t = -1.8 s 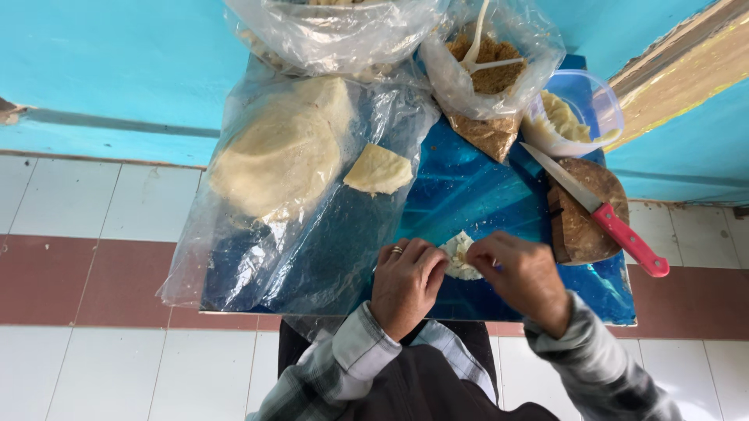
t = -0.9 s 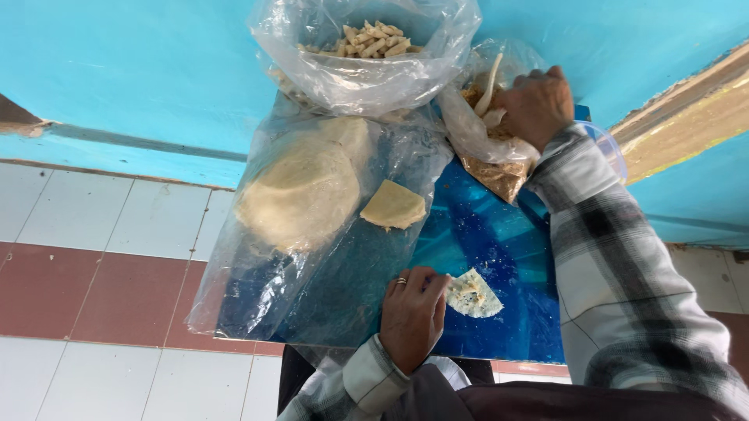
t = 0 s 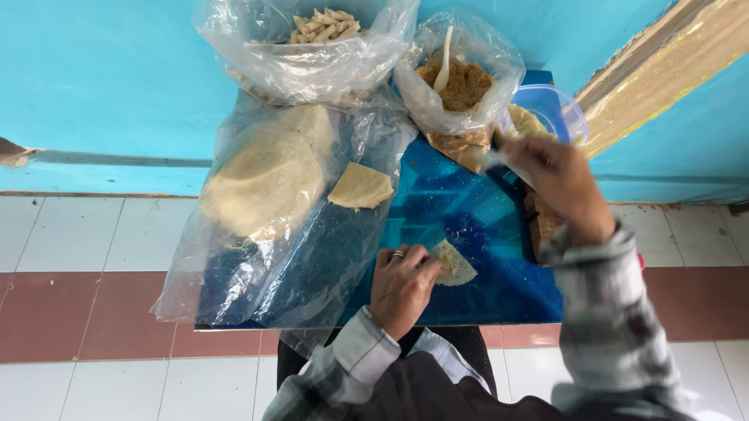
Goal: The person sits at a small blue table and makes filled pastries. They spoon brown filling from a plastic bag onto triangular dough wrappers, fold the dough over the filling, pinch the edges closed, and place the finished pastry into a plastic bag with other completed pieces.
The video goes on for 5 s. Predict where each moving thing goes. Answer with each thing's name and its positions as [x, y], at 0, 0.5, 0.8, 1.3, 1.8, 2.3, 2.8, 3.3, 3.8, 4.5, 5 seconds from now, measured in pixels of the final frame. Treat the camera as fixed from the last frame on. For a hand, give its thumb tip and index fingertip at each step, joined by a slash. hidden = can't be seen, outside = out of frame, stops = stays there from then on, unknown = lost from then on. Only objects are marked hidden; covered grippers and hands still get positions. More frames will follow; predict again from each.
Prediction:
small white plastic spoon: [496, 158] [459, 264] [458, 272] [496, 126] [452, 97] stops
triangular dough wrapper: [452, 264] [449, 265] [446, 266] [445, 266] [445, 266] [446, 265] [445, 264] [445, 256] stops
left hand: [439, 272]/[440, 269] [430, 274]/[432, 269] [427, 272]/[428, 265] [413, 266]/[416, 253] [415, 268]/[409, 267] [424, 272]/[419, 269] [439, 279]/[439, 265] [433, 279]/[438, 274] [440, 262]/[434, 254] [433, 263]/[435, 258] [437, 264]/[441, 251]
right hand: [516, 157]/[507, 155] [478, 266]/[474, 259] [492, 282]/[472, 264] [533, 137]/[525, 133] [474, 281]/[487, 268] [468, 278]/[479, 269] [458, 284]/[459, 272] [447, 293]/[449, 274] [448, 267]/[449, 259] [449, 263]/[452, 254] [448, 257]/[450, 247]

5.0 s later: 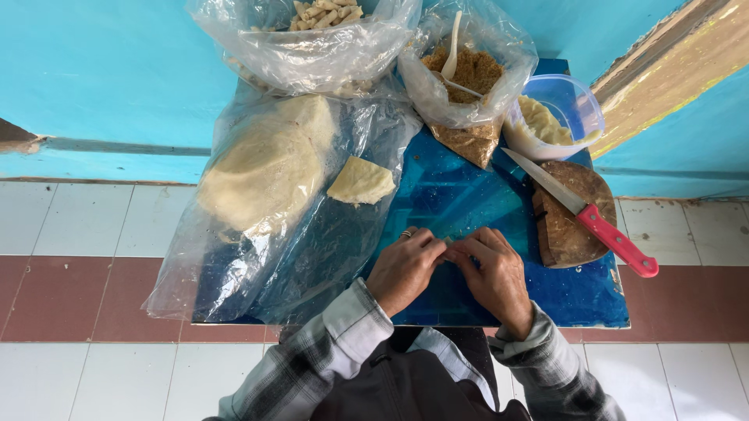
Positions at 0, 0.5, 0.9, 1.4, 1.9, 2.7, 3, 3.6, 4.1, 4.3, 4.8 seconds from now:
triangular dough wrapper: [447, 248] [447, 248] [449, 242] [445, 216] hidden hidden hidden hidden hidden hidden hidden
triangular dough wrapper: hidden hidden hidden hidden hidden [359, 174] [366, 174] [362, 146] [445, 172] [428, 244] [434, 260]
left hand: [439, 261]/[444, 248] [435, 255]/[442, 244] [435, 250]/[444, 239] [407, 205]/[414, 190] [363, 237]/[365, 219] [364, 225]/[360, 191] [367, 222]/[360, 191] [360, 209]/[354, 181] [357, 222]/[358, 194] [378, 250]/[384, 226] [410, 287]/[412, 276]
right hand: [451, 255]/[453, 245] [451, 253]/[453, 242] [460, 249]/[455, 238] [440, 232]/[452, 195] unknown

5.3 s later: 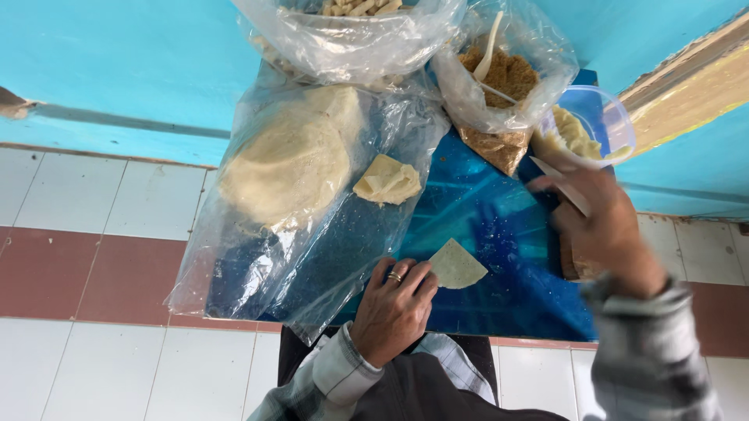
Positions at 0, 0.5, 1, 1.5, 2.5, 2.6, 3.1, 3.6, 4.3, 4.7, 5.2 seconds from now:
small white plastic spoon: [497, 94] [497, 94] [497, 94] [497, 94] [487, 72] [487, 70] [522, 77] [491, 90] [490, 221] [466, 267] [462, 272]
left hand: [430, 293]/[433, 280] [430, 294]/[432, 281] [429, 294]/[432, 280] [432, 295]/[432, 281] [430, 297]/[434, 278] [430, 299]/[434, 278] [427, 298]/[434, 280] [424, 295]/[432, 278] [425, 280]/[433, 263] [435, 279]/[439, 245] [443, 280]/[443, 256]
right hand: [561, 210]/[538, 185] [490, 267]/[454, 238] [507, 276]/[464, 262] [495, 267]/[459, 246] [494, 79]/[500, 80] [506, 71]/[510, 85] [552, 66]/[540, 68] [508, 74]/[502, 75] [522, 216]/[514, 214] [493, 274]/[486, 265] [498, 288]/[482, 275]

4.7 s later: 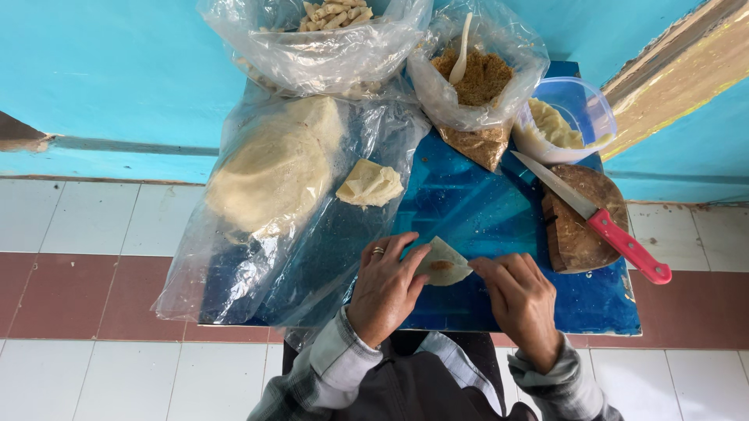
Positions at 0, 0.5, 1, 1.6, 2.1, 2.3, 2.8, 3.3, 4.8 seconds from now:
small white plastic spoon: [454, 265] [451, 271] [508, 199] [495, 91] stops
left hand: [425, 280]/[427, 246] [434, 280]/[433, 257] [439, 278]/[439, 268] [412, 277]/[403, 267] [418, 269]/[411, 266] [416, 279]/[403, 275] [430, 278]/[423, 272] [436, 290]/[436, 274] [433, 259]/[428, 259]
right hand: [483, 271]/[475, 262] [490, 286]/[472, 273] [545, 222]/[530, 208] [498, 179]/[504, 177] [463, 275]/[473, 269] [458, 278]/[468, 266] [453, 287]/[449, 271] [448, 298]/[449, 274] [444, 264]/[446, 256]

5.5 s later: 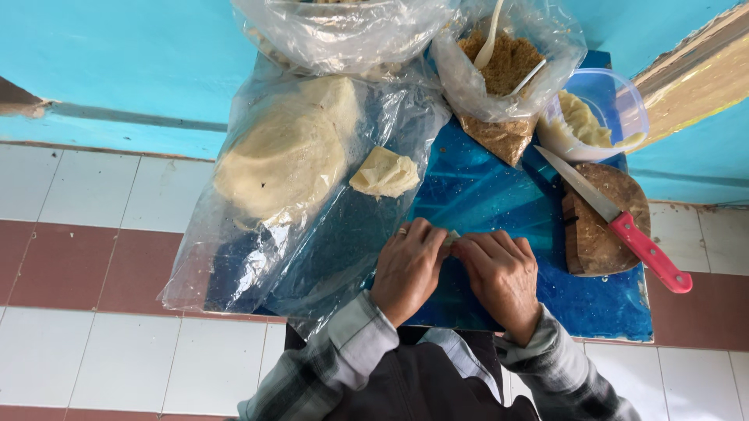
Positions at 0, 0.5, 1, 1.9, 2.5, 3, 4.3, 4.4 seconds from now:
triangular dough wrapper: [451, 241] [445, 216] outside hidden hidden hidden hidden hidden
triangular dough wrapper: hidden hidden hidden [455, 159] [452, 251] stops
left hand: [441, 250]/[442, 242] [426, 231]/[434, 212] [416, 236]/[426, 223] [393, 207]/[405, 193] [420, 263]/[433, 250] [431, 282]/[443, 263] [435, 278]/[450, 260] [436, 278]/[449, 259]
right hand: [460, 253]/[457, 245] [442, 254]/[455, 213] [431, 35]/outside [491, 153]/[479, 141] [455, 271]/[455, 247] [476, 258]/[484, 243] [566, 41]/[572, 55] [532, 65]/[539, 78]

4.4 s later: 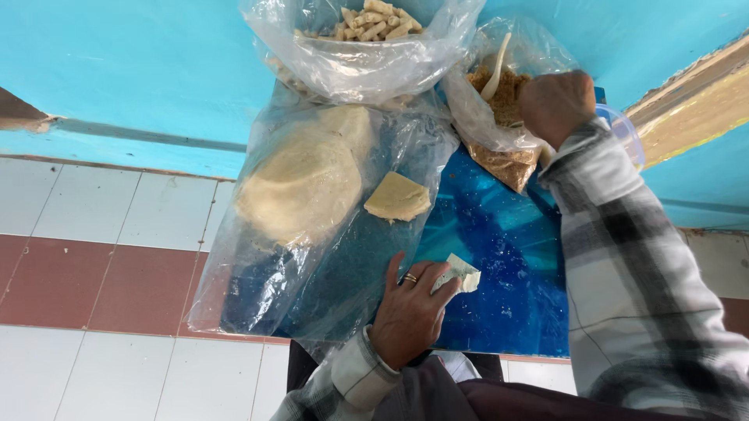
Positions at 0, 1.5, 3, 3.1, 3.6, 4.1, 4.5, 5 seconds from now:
small white plastic spoon: hidden [533, 108] [540, 198] [558, 120] [513, 110] stops
left hand: [443, 300]/[456, 282] [433, 292]/[442, 274] [462, 296]/[461, 275] [463, 294]/[464, 275] [441, 285]/[447, 270] [435, 284]/[445, 271] [433, 286]/[437, 270] [437, 290]/[441, 277]
right hand: [532, 98]/[539, 111] [550, 103]/[544, 107] [565, 204]/[573, 212] [583, 135]/[584, 132] [602, 195]/[596, 174] [574, 176]/[573, 166] [521, 246]/[488, 229] [496, 269]/[459, 256]

